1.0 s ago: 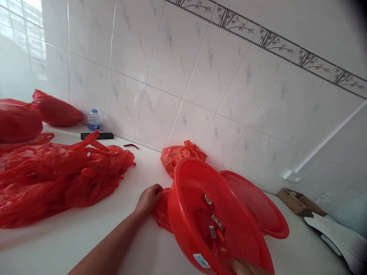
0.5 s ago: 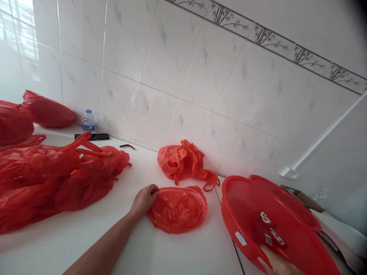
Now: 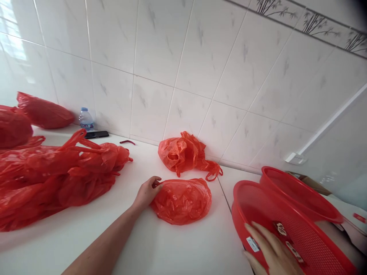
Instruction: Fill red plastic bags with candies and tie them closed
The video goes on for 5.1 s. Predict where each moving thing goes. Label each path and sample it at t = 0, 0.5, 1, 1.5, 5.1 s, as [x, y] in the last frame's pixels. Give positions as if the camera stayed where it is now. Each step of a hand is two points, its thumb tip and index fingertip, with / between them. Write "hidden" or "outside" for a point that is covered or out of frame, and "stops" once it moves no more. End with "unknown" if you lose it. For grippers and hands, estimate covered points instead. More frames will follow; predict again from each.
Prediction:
red plastic bag with a rolled rim: [181, 201] [188, 201] [190, 201] [181, 196] [178, 201]
square red and gold candy packet: [272, 236] [272, 236] [272, 236] [272, 236] [253, 195]
left hand: [161, 185]/[161, 181] [159, 190]/[167, 181] [172, 199]/[181, 195] [157, 194]/[167, 195] [158, 180]/[158, 182]

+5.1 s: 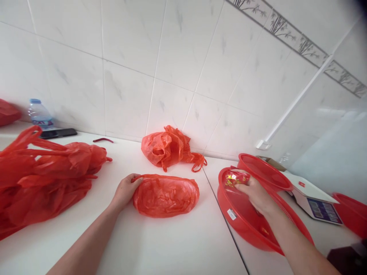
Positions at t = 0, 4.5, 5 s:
square red and gold candy packet: [236, 179] [163, 196] [163, 196]

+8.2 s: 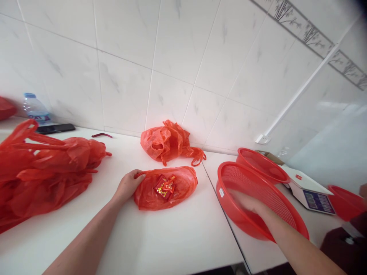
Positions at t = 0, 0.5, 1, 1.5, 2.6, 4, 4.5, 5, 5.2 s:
small dark red candy with a white oval label: hidden hidden [253, 179] [181, 173] [177, 179] [177, 179] [176, 180] hidden hidden
small orange-red candy with gold print: [169, 186] [169, 186] [169, 186] [169, 186] [169, 186] hidden hidden [176, 178] [177, 181]

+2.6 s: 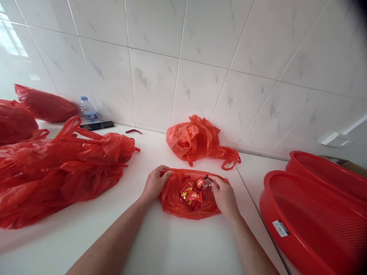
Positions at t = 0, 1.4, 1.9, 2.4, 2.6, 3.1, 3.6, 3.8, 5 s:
small dark red candy with a white oval label: [205, 183] [206, 184] [204, 184] hidden hidden hidden hidden hidden [211, 189]
small orange-red candy with gold print: [195, 196] hidden hidden [204, 183] [205, 186] [202, 185] [204, 184] [205, 183] [202, 182]
right hand: [213, 182]/[207, 176] [213, 181]/[212, 189] [211, 190]/[203, 182] [211, 186]/[205, 184] [216, 190]/[207, 185] [208, 185]/[203, 183] [204, 185]/[202, 184] [206, 182]/[203, 183] [219, 196]/[213, 192]

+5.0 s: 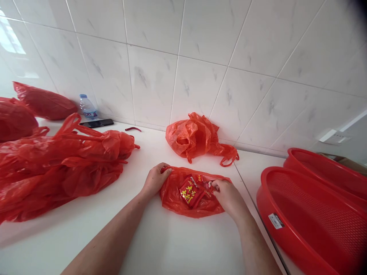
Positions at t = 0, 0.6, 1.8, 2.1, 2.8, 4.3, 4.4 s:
square red and gold candy packet: [190, 192] [190, 192] [190, 192] [190, 192] [190, 192] [199, 181] [193, 185]
right hand: [217, 191]/[211, 187] [211, 185]/[208, 184] [209, 192]/[208, 194] [214, 185]/[211, 189] [209, 180]/[206, 178] [204, 183]/[205, 176] [198, 185]/[196, 175]

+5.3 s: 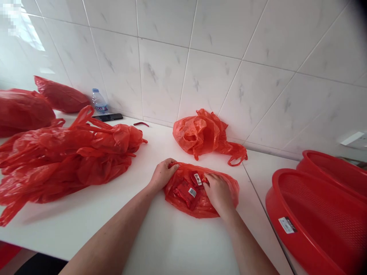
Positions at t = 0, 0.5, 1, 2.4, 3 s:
left hand: [177, 165]/[179, 167] [177, 165]/[178, 166] [174, 161]/[175, 157] [185, 176]/[182, 181] [181, 174]/[182, 177]
right hand: [207, 182]/[203, 174] [211, 176]/[206, 173] [218, 174]/[213, 170] [218, 179]/[216, 184] [221, 191]/[219, 190]

